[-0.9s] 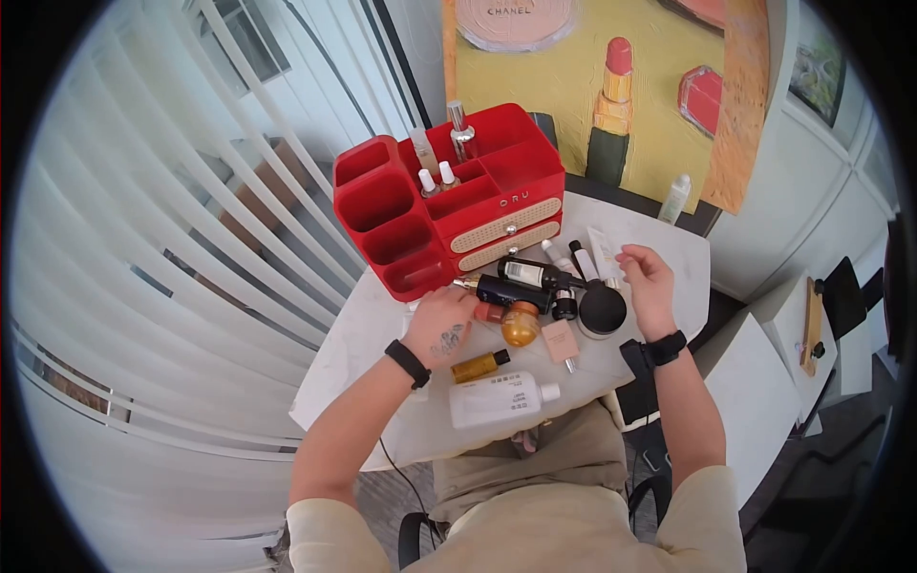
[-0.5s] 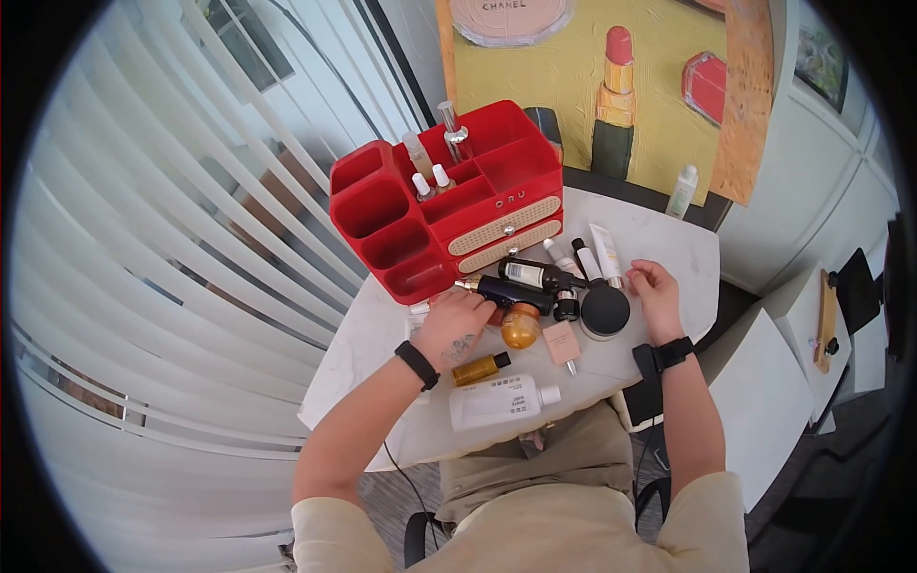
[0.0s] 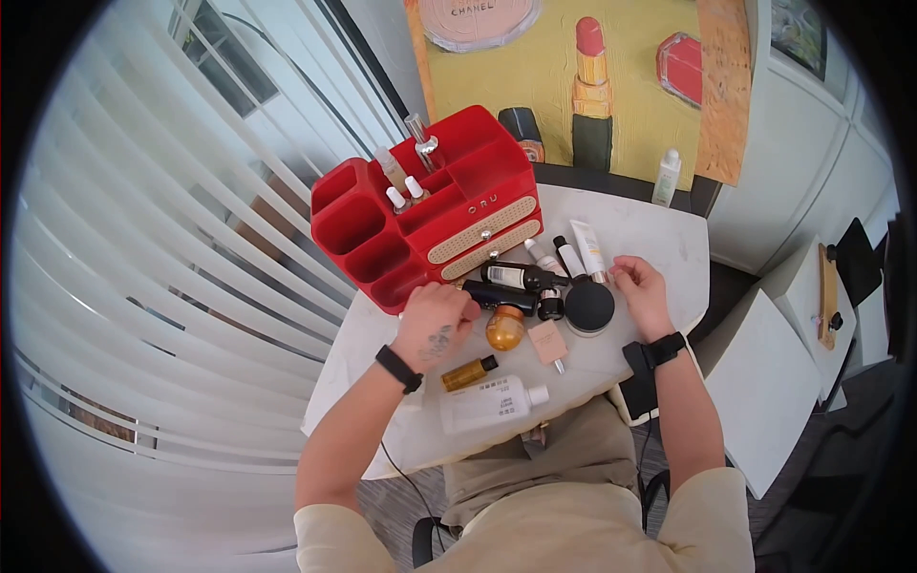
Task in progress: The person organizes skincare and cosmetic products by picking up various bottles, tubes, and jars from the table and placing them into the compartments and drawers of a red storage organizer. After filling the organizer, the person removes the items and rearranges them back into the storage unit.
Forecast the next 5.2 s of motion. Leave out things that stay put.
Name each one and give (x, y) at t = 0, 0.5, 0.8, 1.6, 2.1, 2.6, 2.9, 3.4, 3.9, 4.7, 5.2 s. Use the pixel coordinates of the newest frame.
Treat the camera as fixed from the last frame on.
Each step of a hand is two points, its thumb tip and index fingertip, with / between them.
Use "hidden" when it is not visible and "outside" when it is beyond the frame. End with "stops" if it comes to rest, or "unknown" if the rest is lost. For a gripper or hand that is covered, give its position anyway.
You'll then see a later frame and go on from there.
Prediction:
coral pink bottle with brown cap: (466, 244) (451, 156) (463, 169) (457, 162) stops
small brown bottle with white label and black cap: (569, 256) (569, 256) (569, 256) (569, 256) (569, 256) (569, 256) (565, 254) (570, 245) (513, 148) (462, 172) (462, 172)
left hand: (464, 324)/(467, 311) (440, 148)/(431, 134) (461, 161)/(451, 141) (451, 164)/(439, 137) (331, 298)/(340, 289) (350, 334)/(360, 326) stops
right hand: (619, 272)/(616, 261) (619, 272)/(614, 263) (618, 272)/(613, 264) (618, 272)/(615, 263) (617, 275)/(614, 265) (581, 253)/(587, 240) (559, 252)/(575, 250) (556, 243)/(573, 245) (508, 139)/(522, 143) (507, 153)/(509, 141) (578, 257)/(598, 253)

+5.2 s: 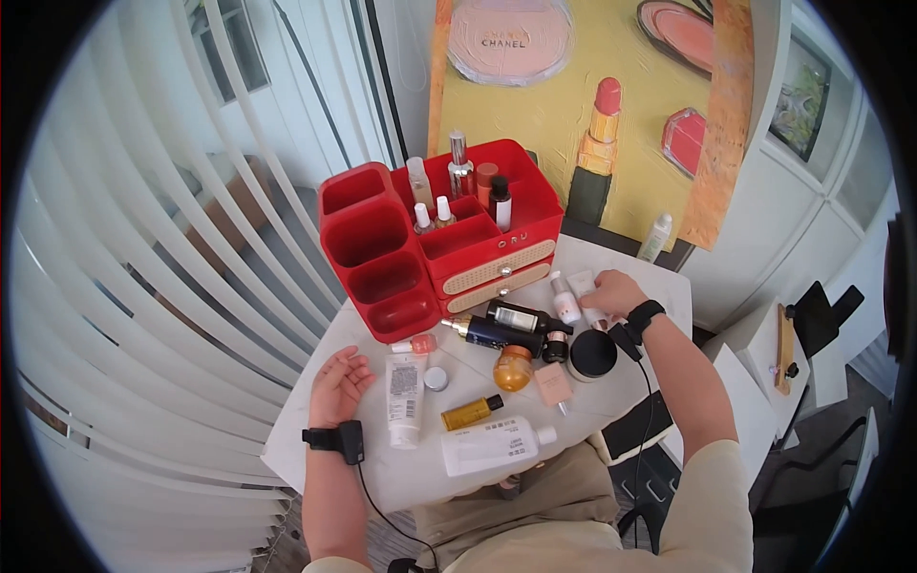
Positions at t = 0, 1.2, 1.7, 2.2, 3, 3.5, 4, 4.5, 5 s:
white tube with yellow stripe and gold cap: (583, 289) (592, 175) (560, 176) (563, 137) (594, 252) (587, 300) stops
small white and pink pump bottle: (565, 298) (565, 298) (565, 298) (565, 298) (565, 298) (565, 298) (565, 298) (560, 295) (580, 245)
right hand: (585, 304)/(600, 301) (601, 166)/(599, 171) (564, 172)/(566, 172) (568, 137)/(576, 137) (605, 232)/(598, 238) (587, 287)/(590, 298) (587, 282)/(598, 278) (553, 300)/(572, 293) (580, 235)/(582, 246)

